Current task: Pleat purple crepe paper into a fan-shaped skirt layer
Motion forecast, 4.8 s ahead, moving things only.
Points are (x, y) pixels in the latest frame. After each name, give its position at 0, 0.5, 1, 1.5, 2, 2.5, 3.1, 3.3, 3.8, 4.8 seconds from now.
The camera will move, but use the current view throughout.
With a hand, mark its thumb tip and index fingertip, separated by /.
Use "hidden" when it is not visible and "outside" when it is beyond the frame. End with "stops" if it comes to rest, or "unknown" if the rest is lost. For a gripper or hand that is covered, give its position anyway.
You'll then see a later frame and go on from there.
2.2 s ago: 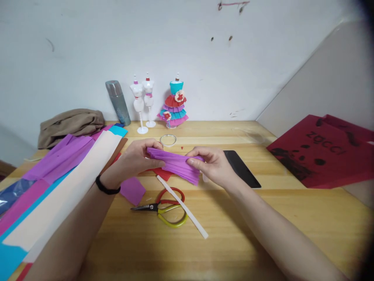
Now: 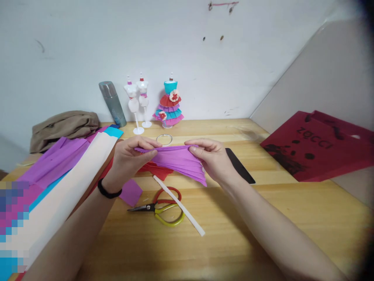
pleated purple crepe paper: (172, 159) (172, 160) (172, 160) (171, 159) (171, 159) (170, 158) (170, 157) (170, 158) (170, 160) (174, 169)
left hand: (158, 150)/(152, 153) (157, 150)/(150, 153) (156, 153)/(151, 154) (156, 161)/(157, 153) (160, 153)/(162, 148) (158, 151)/(158, 153) (159, 151)/(159, 154) (159, 151)/(159, 154) (162, 154)/(161, 158) (165, 160)/(159, 163)
right hand: (188, 149)/(186, 144) (188, 152)/(188, 145) (193, 152)/(189, 148) (187, 154)/(188, 152) (190, 155)/(184, 157) (189, 152)/(182, 150) (182, 157)/(177, 150) (181, 158)/(177, 154) (182, 158)/(172, 151) (186, 160)/(177, 161)

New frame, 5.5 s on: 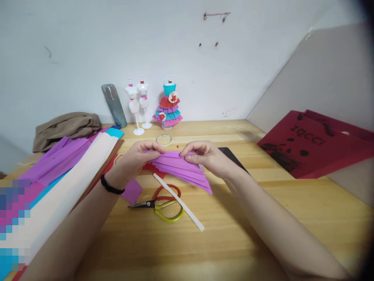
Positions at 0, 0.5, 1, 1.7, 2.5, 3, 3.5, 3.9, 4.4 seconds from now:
pleated purple crepe paper: (175, 165) (174, 161) (174, 157) (174, 158) (173, 154) stops
left hand: (164, 154)/(163, 153) (166, 159)/(163, 152) (165, 155)/(161, 148) (163, 155)/(161, 148) stops
right hand: (183, 159)/(182, 157) (183, 165)/(181, 153) (183, 155)/(182, 149) (184, 156)/(181, 146) (185, 149)/(183, 144) stops

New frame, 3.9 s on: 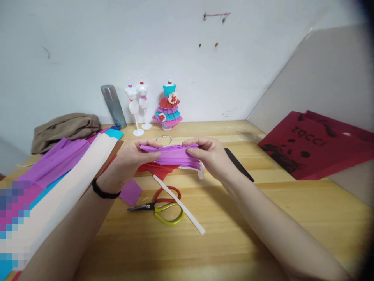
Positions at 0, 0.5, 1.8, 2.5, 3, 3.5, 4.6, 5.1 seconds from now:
pleated purple crepe paper: (172, 155) (172, 155) (172, 155) (171, 160) (168, 170) (172, 171) (171, 180) (169, 176)
left hand: (165, 157)/(161, 149) (164, 149)/(162, 147) (163, 148)/(161, 150) (160, 151)/(158, 144) (168, 164)/(161, 172) (165, 166)/(161, 175) (169, 168)/(165, 177) (159, 163)/(157, 168)
right hand: (186, 150)/(183, 145) (185, 149)/(184, 144) (185, 150)/(185, 145) (182, 154)/(181, 152) (174, 165)/(172, 164) (168, 174)/(163, 167) (172, 172)/(172, 176) (179, 169)/(179, 176)

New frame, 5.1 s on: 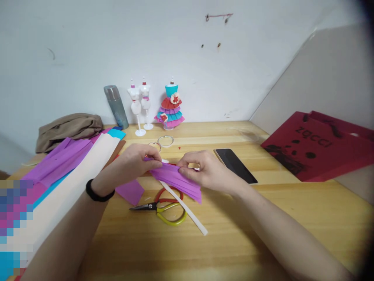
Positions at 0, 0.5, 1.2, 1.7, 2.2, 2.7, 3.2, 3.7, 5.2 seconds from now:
pleated purple crepe paper: (171, 176) (173, 156) (177, 155) (175, 152) (177, 158) (173, 159) stops
left hand: (161, 163)/(159, 167) (158, 152)/(163, 146) (175, 159)/(176, 162) (179, 163)/(180, 158) (180, 159)/(182, 160) (173, 149)/(176, 154) (167, 149)/(173, 152) (171, 158)/(173, 155) (174, 154)/(175, 149)
right hand: (181, 169)/(181, 176) (186, 154)/(183, 160) (188, 150)/(181, 154) (188, 151)/(181, 154) (186, 153)/(180, 156) (183, 155)/(179, 157) (180, 158)/(175, 160) stops

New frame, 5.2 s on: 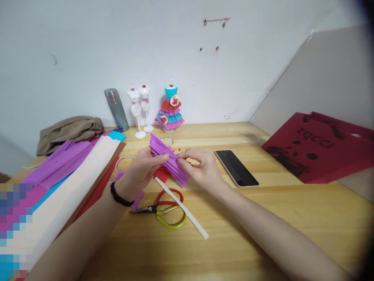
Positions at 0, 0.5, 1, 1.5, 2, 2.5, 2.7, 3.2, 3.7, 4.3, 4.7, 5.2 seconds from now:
left hand: (173, 156)/(174, 151) (173, 152)/(173, 153) (171, 150)/(172, 154) (177, 156)/(177, 156) (182, 164)/(184, 161) (180, 162)/(179, 158) (181, 163)/(180, 158) (179, 160)/(177, 157) (179, 161)/(176, 160) (182, 163)/(180, 162) (180, 163)/(178, 162) (179, 160)/(177, 161)

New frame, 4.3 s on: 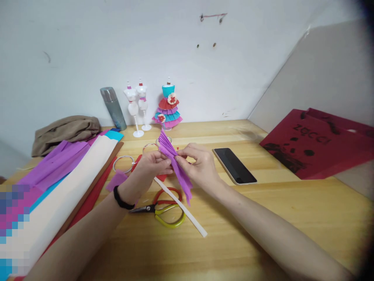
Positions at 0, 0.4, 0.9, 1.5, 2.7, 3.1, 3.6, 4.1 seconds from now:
right hand: (177, 156)/(174, 159) (176, 157)/(173, 159) (176, 157)/(172, 160) (176, 158)/(172, 160) (174, 159)/(171, 162) (174, 159)/(171, 163) (171, 163)/(170, 163) (171, 163)/(172, 163)

